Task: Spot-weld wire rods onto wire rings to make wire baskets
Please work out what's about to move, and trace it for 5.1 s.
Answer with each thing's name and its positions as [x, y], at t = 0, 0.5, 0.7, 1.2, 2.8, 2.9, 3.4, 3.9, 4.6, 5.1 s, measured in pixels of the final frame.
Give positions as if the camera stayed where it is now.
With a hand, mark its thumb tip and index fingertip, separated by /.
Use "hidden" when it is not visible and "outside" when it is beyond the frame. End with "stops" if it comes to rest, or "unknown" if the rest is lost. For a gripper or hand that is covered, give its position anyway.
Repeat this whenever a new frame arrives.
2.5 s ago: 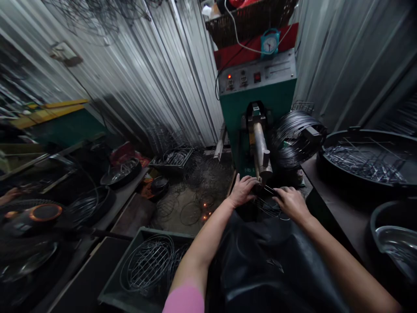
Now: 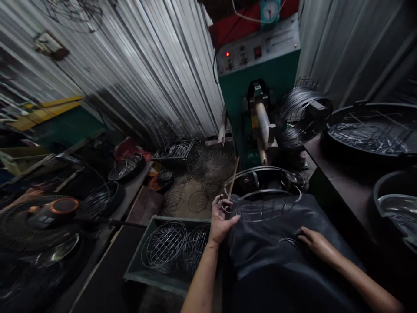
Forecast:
round wire basket: [263, 193] [259, 177] [258, 178] [262, 182] hidden [258, 173] [259, 165] [258, 165] [257, 162] [257, 162]
bunch of short wire rods: [298, 234] [297, 238] [296, 238] [306, 231] [318, 217] [315, 217] [276, 178] [275, 175] [274, 172] [274, 170]
left hand: [239, 216]/[223, 196] [243, 190]/[241, 175] [242, 190]/[236, 176] [245, 191]/[235, 180] unknown
right hand: [298, 234]/[298, 238] [300, 241]/[298, 244] [299, 239]/[297, 242] [306, 233]/[304, 236] [315, 216]/[315, 218] [312, 217]/[315, 221] [276, 176]/[273, 179] [274, 176]/[272, 180] [272, 171]/[271, 175] [272, 169]/[270, 173]

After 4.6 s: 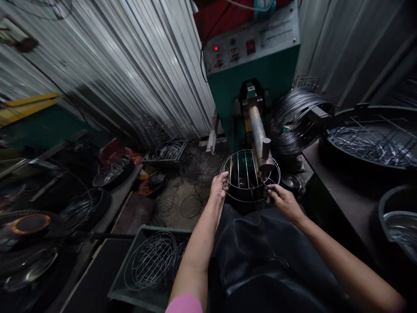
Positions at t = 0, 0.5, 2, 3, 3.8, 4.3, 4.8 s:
bunch of short wire rods: [268, 189] [269, 186] [313, 235] [270, 197] [266, 189] [301, 225] [311, 234]
left hand: [229, 171]/[222, 177] [229, 170]/[222, 176] [233, 178]/[224, 181] stops
right hand: [267, 189]/[265, 192] [267, 187]/[265, 189] [306, 235]/[308, 237] [269, 197]/[268, 198] [265, 188]/[264, 189] [297, 223]/[292, 217] [307, 233]/[304, 230]

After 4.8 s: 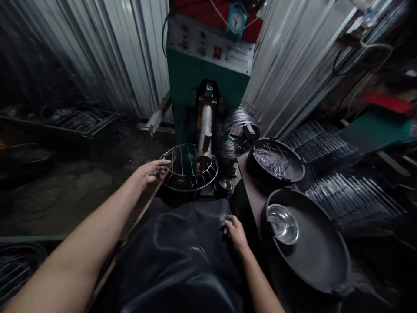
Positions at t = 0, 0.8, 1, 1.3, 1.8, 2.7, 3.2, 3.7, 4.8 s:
bunch of short wire rods: [227, 220] [225, 220] [226, 219] [226, 220] [211, 195] [201, 184] [200, 178] [222, 211] [202, 180]
left hand: [170, 162]/[163, 162] [169, 161]/[162, 162] [170, 160]/[162, 162] [170, 160]/[161, 162] [169, 162]/[160, 165] [177, 164]/[167, 167] [177, 163]/[168, 167] [173, 163]/[164, 165] [179, 164]/[168, 166]
right hand: [224, 219]/[223, 218] [224, 220]/[224, 220] [222, 219]/[225, 221] [222, 218]/[223, 220] [211, 196]/[209, 194] [199, 183]/[198, 183] [200, 177]/[198, 178] [220, 211]/[220, 213] [201, 180]/[199, 181]

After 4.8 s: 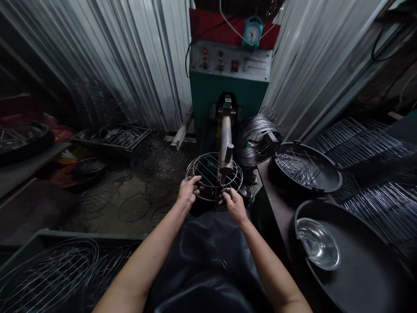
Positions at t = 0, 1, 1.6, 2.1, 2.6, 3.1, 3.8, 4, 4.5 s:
bunch of short wire rods: [225, 192] [213, 198] [223, 194] [223, 192] [223, 191] [241, 201] [236, 224] [234, 231] [231, 245]
left hand: [202, 177]/[193, 178] [198, 179]/[190, 178] [206, 179]/[196, 179] [205, 176]/[196, 177] [205, 177]/[195, 178] [195, 175]/[192, 181] [183, 209]/[182, 206] [187, 210]/[185, 205] [191, 169]/[190, 173]
right hand: [224, 193]/[222, 193] [213, 198]/[210, 199] [222, 194]/[219, 195] [221, 191]/[217, 192] [222, 191]/[218, 191] [242, 207]/[240, 199] [216, 264]/[213, 263] [218, 268]/[214, 264] [230, 252]/[229, 255]

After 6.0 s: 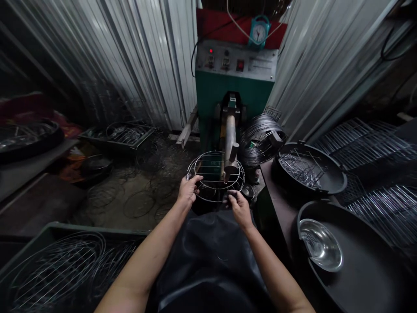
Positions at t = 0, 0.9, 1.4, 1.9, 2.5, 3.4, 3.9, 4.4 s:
bunch of short wire rods: [230, 195] [228, 191] [228, 193] [228, 191] [245, 224] [243, 210] [232, 199] [231, 191]
left hand: [202, 177]/[195, 176] [202, 175]/[194, 175] [202, 176]/[194, 176] [202, 175]/[194, 178] [199, 165]/[194, 169] [193, 179]/[186, 179] [201, 179]/[192, 178] [202, 174]/[193, 175]
right hand: [230, 195]/[228, 194] [227, 192]/[225, 192] [227, 193]/[225, 194] [228, 191]/[225, 191] [243, 223]/[241, 222] [242, 214]/[240, 208] [229, 200]/[230, 197] [231, 190]/[229, 190]

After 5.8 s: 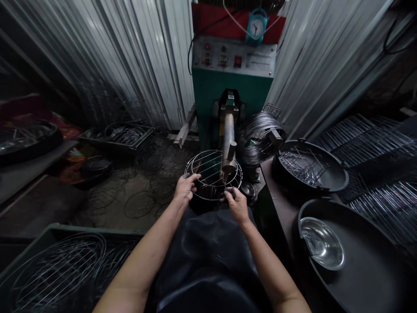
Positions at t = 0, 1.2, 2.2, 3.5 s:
bunch of short wire rods: [227, 190] [248, 216] [225, 197] [247, 224]
right hand: [225, 191]/[224, 192] [246, 216]/[246, 212] [223, 197]/[221, 198] [244, 222]/[243, 221]

